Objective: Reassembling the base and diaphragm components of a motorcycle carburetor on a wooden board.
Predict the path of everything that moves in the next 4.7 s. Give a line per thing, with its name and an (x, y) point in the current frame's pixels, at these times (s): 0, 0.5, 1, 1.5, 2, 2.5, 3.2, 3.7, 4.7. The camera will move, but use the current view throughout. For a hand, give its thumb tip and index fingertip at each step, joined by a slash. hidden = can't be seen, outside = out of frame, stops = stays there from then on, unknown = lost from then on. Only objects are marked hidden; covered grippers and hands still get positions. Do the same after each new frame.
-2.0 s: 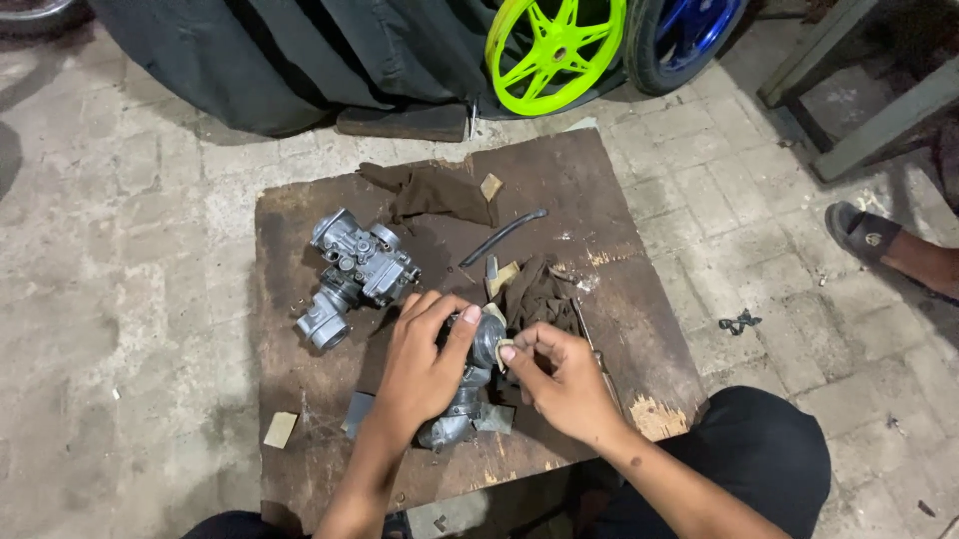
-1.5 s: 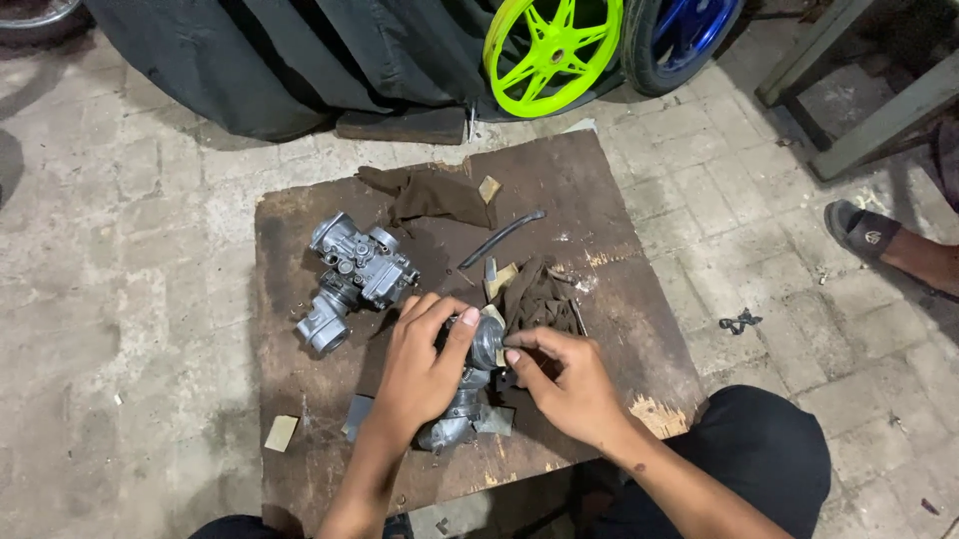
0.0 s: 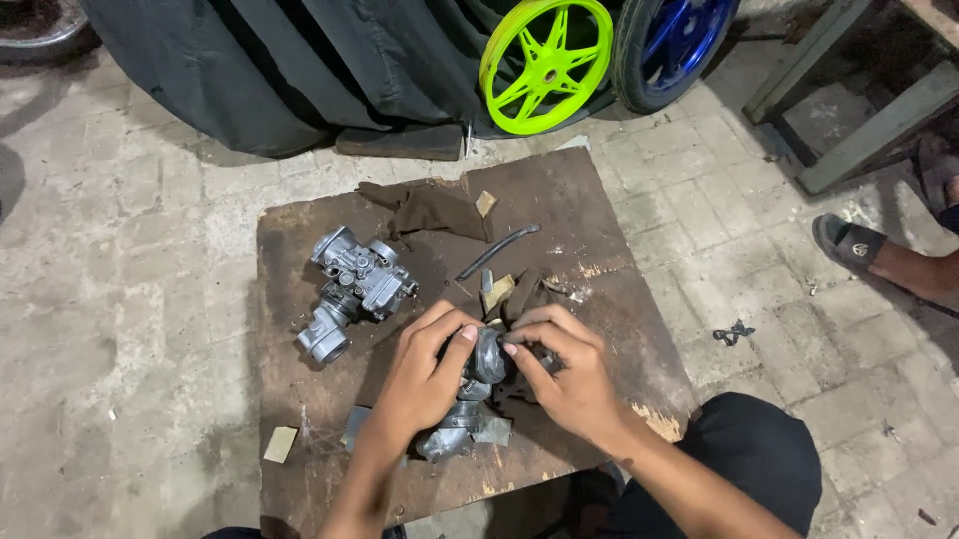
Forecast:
right hand: (511, 342)/(507, 341) (507, 344)/(503, 341) (499, 350)/(497, 349) (488, 355)/(496, 363) (503, 344)/(499, 339) (510, 346)/(497, 348) (501, 350)/(502, 343) (505, 341)/(496, 337) (506, 334)/(497, 332)

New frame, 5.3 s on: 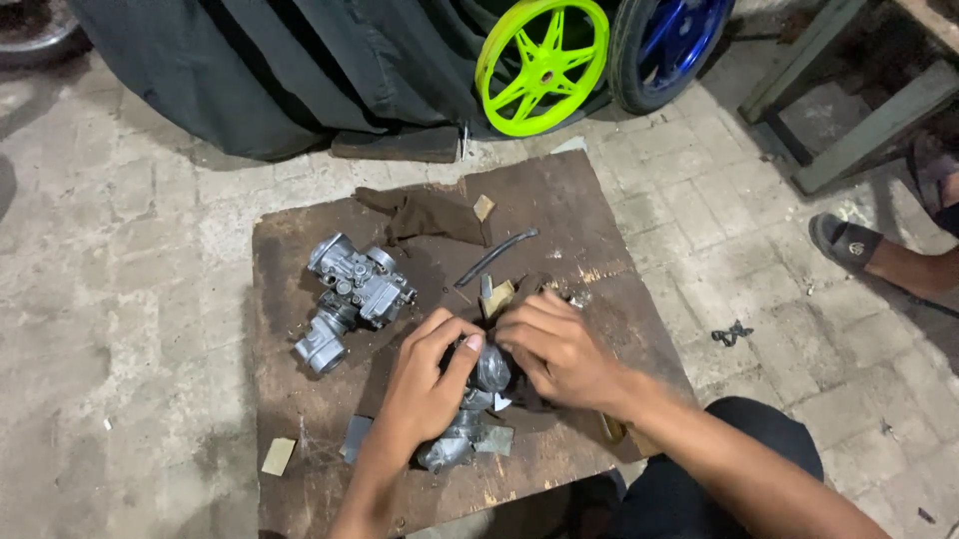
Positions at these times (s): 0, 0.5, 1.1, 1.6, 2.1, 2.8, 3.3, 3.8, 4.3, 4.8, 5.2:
small folded sandpaper piece: hidden (512, 327) (510, 353) (508, 358) (522, 332) (523, 339) (527, 337) (525, 344) (529, 351) (538, 355) (522, 350)
right hand: (512, 342)/(503, 341) (519, 332)/(510, 323) (517, 372)/(506, 357) (519, 375)/(506, 364) (535, 344)/(525, 330) (529, 347)/(525, 342) (535, 340)/(527, 331) (526, 357)/(520, 346) (531, 365)/(530, 363) (550, 352)/(550, 369) (529, 362)/(510, 342)

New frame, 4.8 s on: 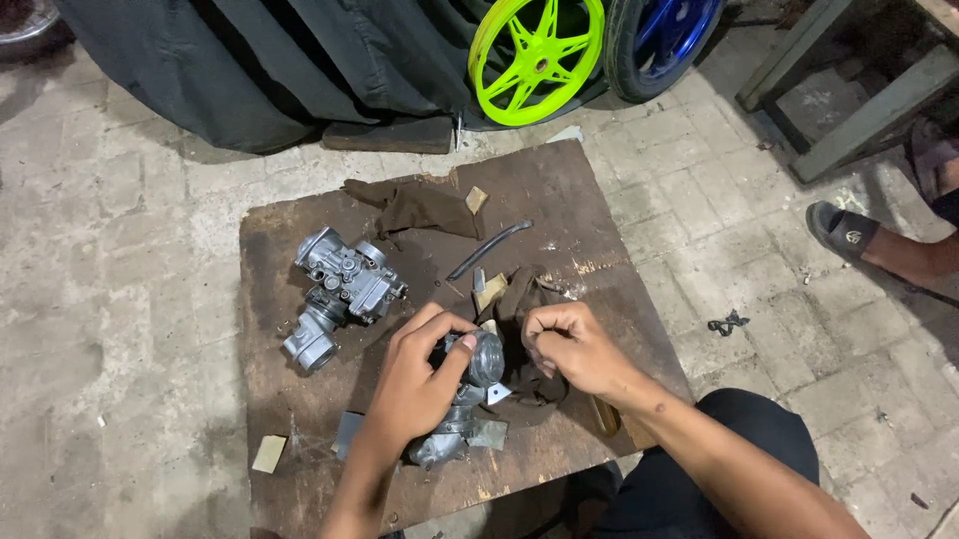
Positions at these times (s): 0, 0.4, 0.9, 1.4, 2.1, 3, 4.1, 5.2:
small folded sandpaper piece: (529, 347) (513, 342) (505, 339) (503, 336) (500, 338) (487, 325) (497, 336) (494, 326)
right hand: (541, 344)/(542, 361) (520, 354)/(501, 334) (509, 347)/(500, 342) (505, 342)/(499, 341) (505, 346)/(502, 347) (495, 329)/(483, 327) (502, 345)/(496, 344) (503, 335)/(502, 333)

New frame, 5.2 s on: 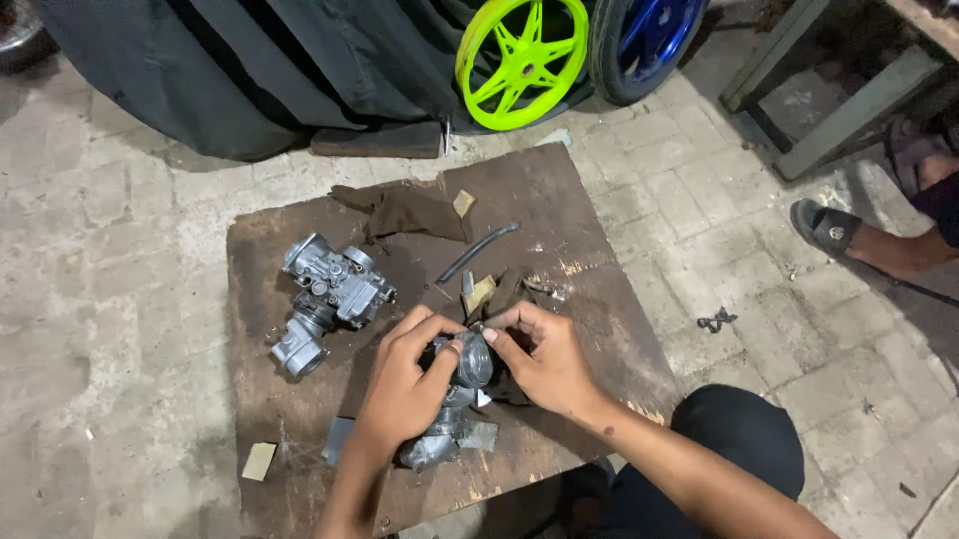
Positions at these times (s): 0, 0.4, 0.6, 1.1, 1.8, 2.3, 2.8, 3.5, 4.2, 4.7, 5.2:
small folded sandpaper piece: (484, 329) (484, 330) (478, 346) (471, 371) (470, 373) (469, 375) (487, 359) (482, 337) (482, 345) (488, 358) (497, 362)
right hand: (493, 338)/(491, 337) (492, 337)/(490, 338) (481, 353)/(477, 351) (479, 376)/(475, 378) (475, 393)/(481, 387) (475, 380)/(477, 375) (492, 363)/(493, 366) (485, 346)/(481, 344) (486, 353)/(485, 354) (489, 370)/(489, 370) (501, 371)/(499, 363)

